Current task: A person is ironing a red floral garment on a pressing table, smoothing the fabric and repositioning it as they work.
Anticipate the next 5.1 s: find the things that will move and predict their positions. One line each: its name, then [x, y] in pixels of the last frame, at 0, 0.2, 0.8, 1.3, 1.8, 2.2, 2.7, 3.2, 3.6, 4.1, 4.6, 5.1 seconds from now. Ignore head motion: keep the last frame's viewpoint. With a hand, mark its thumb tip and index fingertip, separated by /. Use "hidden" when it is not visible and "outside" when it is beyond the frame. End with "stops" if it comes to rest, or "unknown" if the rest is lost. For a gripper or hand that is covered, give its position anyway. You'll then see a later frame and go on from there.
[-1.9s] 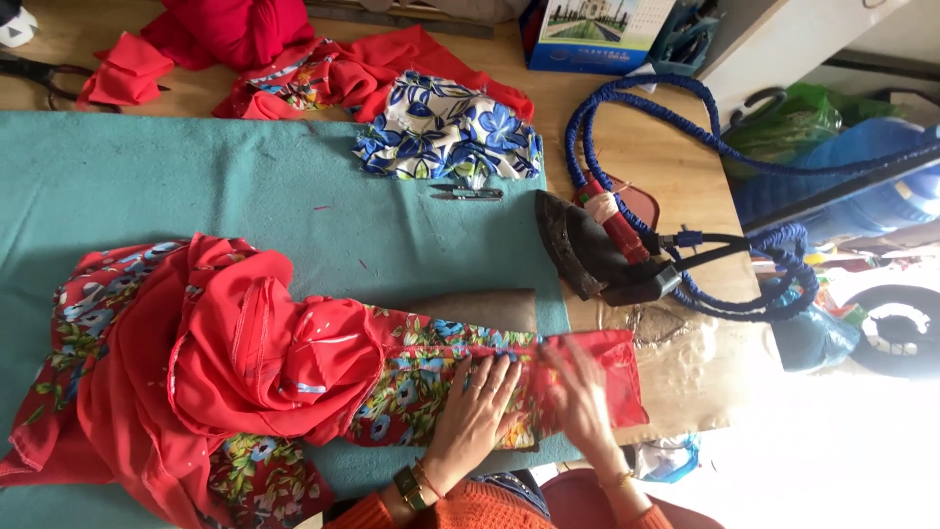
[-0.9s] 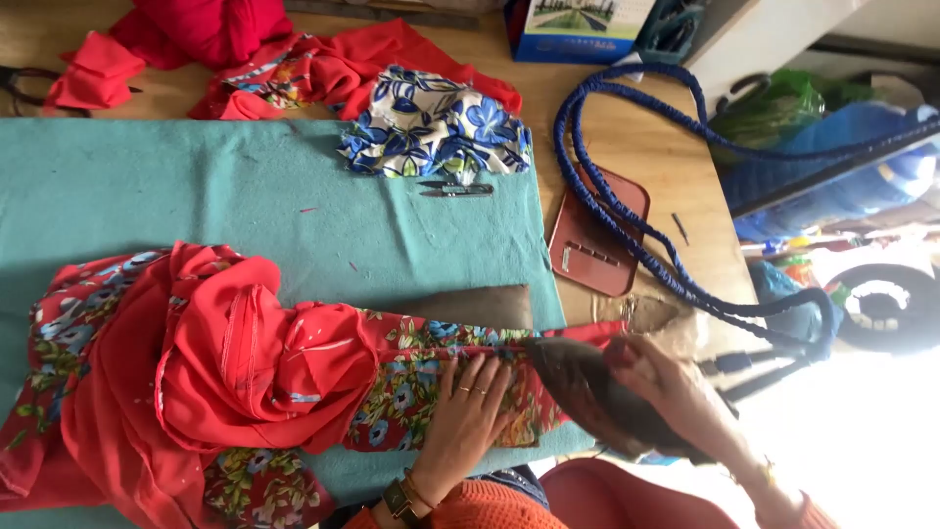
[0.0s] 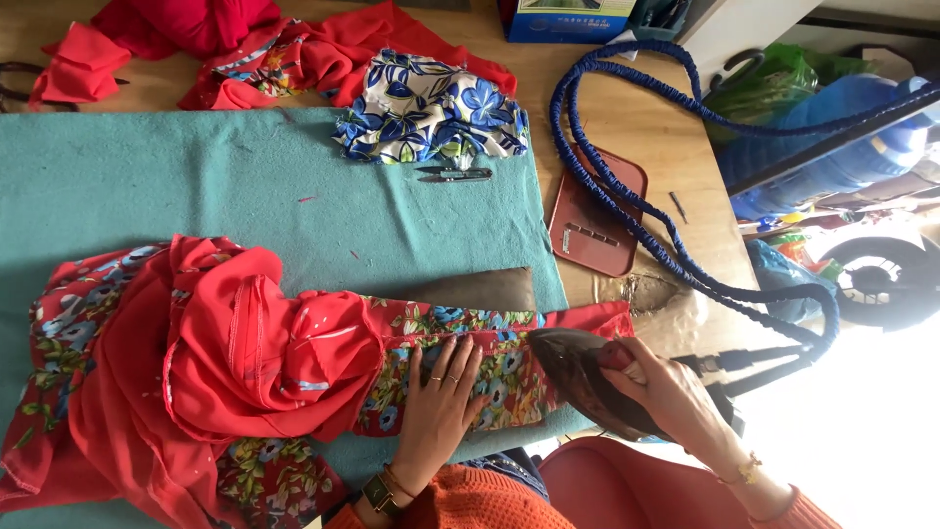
steam iron with red handle and blue hose: [609, 382] [615, 392] [521, 380] [563, 400] [470, 384] [516, 401] [446, 381] [481, 390] [556, 437] [675, 404] [549, 391] [470, 385]
left hand: [491, 396]/[481, 346] [481, 397]/[464, 345] [419, 393]/[404, 349] [403, 399]/[385, 349] [362, 381]/[359, 347] [357, 377]/[360, 350] [355, 378]/[357, 347] [353, 376]/[357, 348] [367, 375]/[367, 342] [401, 364]/[406, 360] [412, 360]/[414, 358] [370, 384]/[367, 359]
right hand: [608, 377]/[614, 348] [612, 387]/[620, 360] [516, 386]/[528, 345] [555, 399]/[575, 366] [464, 389]/[470, 337] [506, 409]/[522, 371] [433, 385]/[456, 345] [472, 398]/[490, 347] [552, 423]/[567, 414] [669, 366]/[669, 368] [542, 397]/[553, 358] [460, 390]/[477, 341]

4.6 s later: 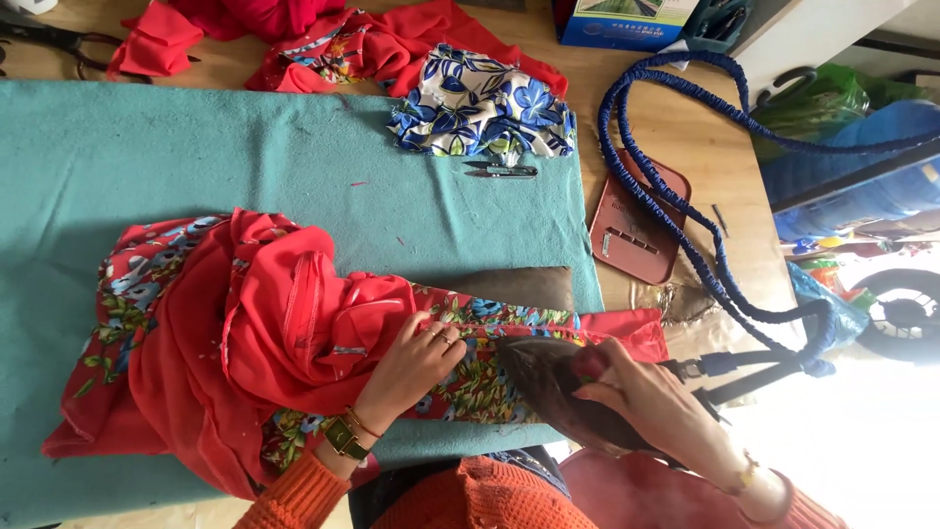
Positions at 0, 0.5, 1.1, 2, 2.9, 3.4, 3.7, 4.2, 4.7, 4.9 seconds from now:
steam iron with red handle and blue hose: [585, 388] [506, 376] [513, 380] [734, 298] [645, 234] stops
red floral garment: [304, 347] [302, 346] [302, 346] [305, 335] [297, 336] [289, 346] stops
left hand: [450, 347]/[452, 345] [408, 366]/[407, 342] [382, 348]/[382, 328] [482, 314]/[474, 286] [397, 327]/[382, 317] [403, 345]/[409, 338] [441, 382]/[422, 329] [459, 400]/[438, 346] [471, 408]/[449, 354] [489, 402]/[467, 346]
right hand: [579, 393]/[591, 355] [497, 379]/[516, 333] [504, 387]/[518, 336] [713, 256]/[723, 260] [637, 250]/[646, 216] [584, 294]/[566, 307] [580, 310]/[578, 330] [581, 308]/[576, 330] [589, 315]/[586, 311] [581, 329]/[587, 300]

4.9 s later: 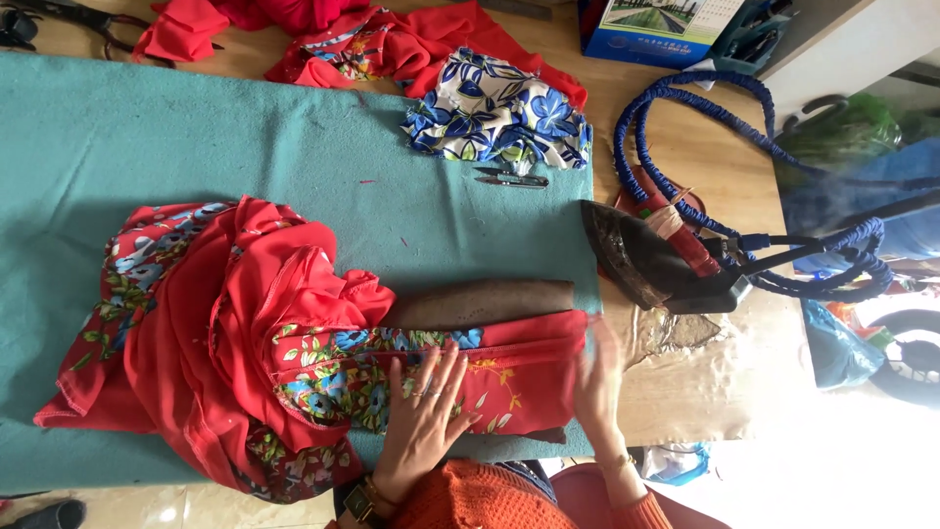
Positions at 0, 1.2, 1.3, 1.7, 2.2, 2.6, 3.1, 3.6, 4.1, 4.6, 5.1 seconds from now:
steam iron with red handle and blue hose: [658, 259] [651, 305] [635, 347] [570, 397] [502, 402] [521, 402] [619, 417] [628, 432] [596, 396] [632, 384] [619, 407]
left hand: [482, 414]/[464, 355] [484, 408]/[479, 360] [483, 411]/[478, 363] [471, 414]/[456, 360] [410, 411]/[381, 360] [396, 411]/[370, 361] [400, 408]/[371, 357] [405, 357]/[399, 357] [384, 361]/[374, 354] [380, 359]/[368, 355] [352, 360]/[339, 357]
right hand: [582, 347]/[591, 318] [662, 279]/[659, 254] [658, 324]/[649, 300] [572, 406]/[576, 357] [495, 414]/[514, 369] [520, 415]/[531, 358] [619, 416]/[647, 403] [636, 433]/[654, 411] [600, 404]/[623, 375] [642, 392]/[660, 367] [626, 421]/[643, 383]

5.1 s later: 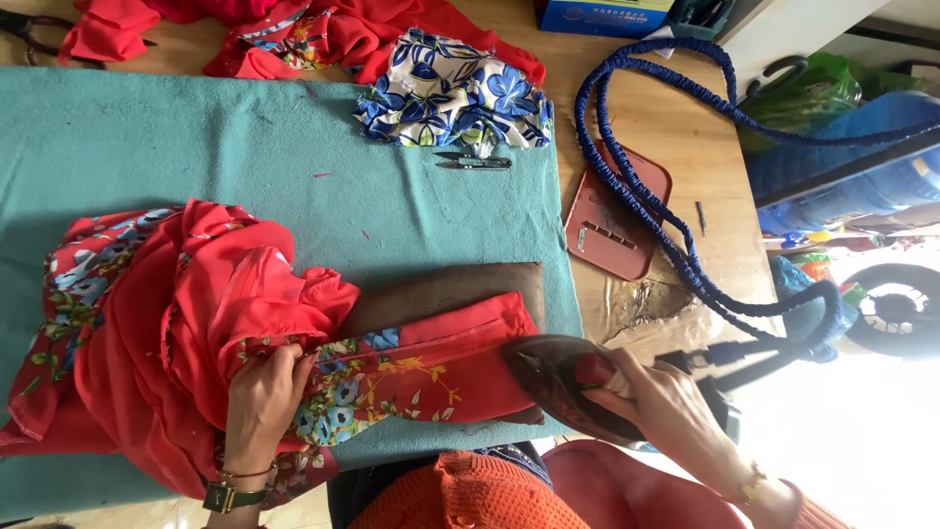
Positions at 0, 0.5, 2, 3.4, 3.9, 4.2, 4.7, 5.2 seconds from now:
steam iron with red handle and blue hose: [585, 385] [514, 357] [702, 356] [626, 242] [626, 242] [626, 242] [622, 239] [595, 339]
left hand: [312, 360]/[298, 358] [313, 355]/[295, 356] [388, 371]/[377, 336] [410, 395]/[388, 357] [426, 389]/[413, 339] [394, 394]/[400, 339] [417, 394]/[401, 340] [401, 393]/[384, 339]
right hand: [591, 399]/[607, 359] [514, 373]/[528, 326] [704, 298]/[708, 310] [564, 313]/[565, 313] [531, 368]/[523, 322] [525, 373]/[523, 327] [617, 214]/[639, 205] [619, 319]/[617, 285]

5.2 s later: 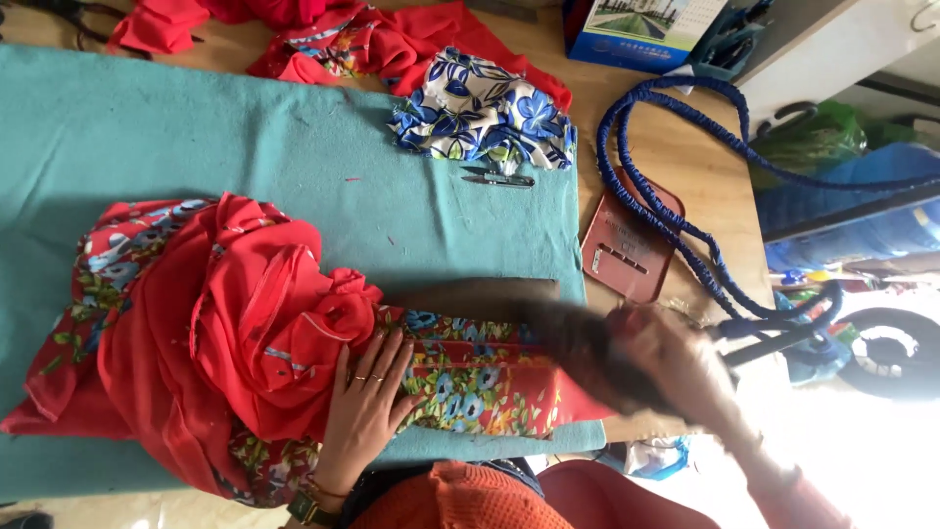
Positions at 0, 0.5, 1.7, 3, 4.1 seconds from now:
steam iron with red handle and blue hose: [617, 357] [482, 378] [581, 382] [638, 246] [634, 251]
left hand: [423, 397]/[412, 342] [376, 385]/[369, 336] [369, 376]/[360, 331] [357, 385]/[334, 349] [340, 369]/[333, 358]
right hand: [640, 340]/[640, 306] [480, 394]/[503, 346] [589, 392]/[603, 366] [636, 208]/[647, 197] [626, 354]/[626, 349]

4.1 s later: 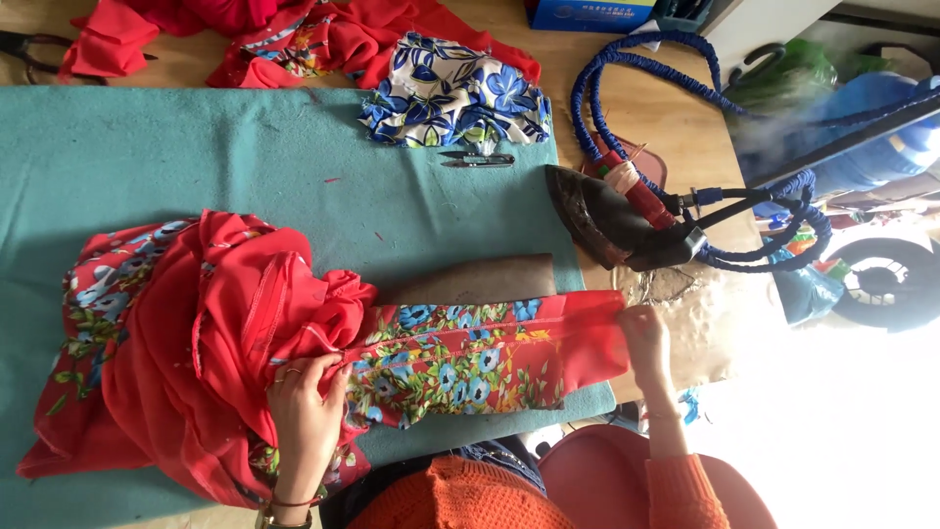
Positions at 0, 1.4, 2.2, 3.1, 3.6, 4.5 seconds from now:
steam iron with red handle and blue hose: [617, 216] [617, 216] [617, 216] [533, 355] [523, 362] [639, 367]
red floral garment: [279, 353] [255, 346] [259, 350] [247, 356] stops
left hand: [345, 369]/[338, 359] [490, 366]/[490, 336] [486, 413]/[504, 385] [478, 423]/[496, 397] [473, 431]/[490, 407] [496, 415]/[504, 387]
right hand: [624, 317]/[624, 312] [531, 290]/[524, 281] [581, 218]/[602, 188] [538, 359]/[537, 324] [526, 373]/[539, 332] [625, 341]/[633, 334]

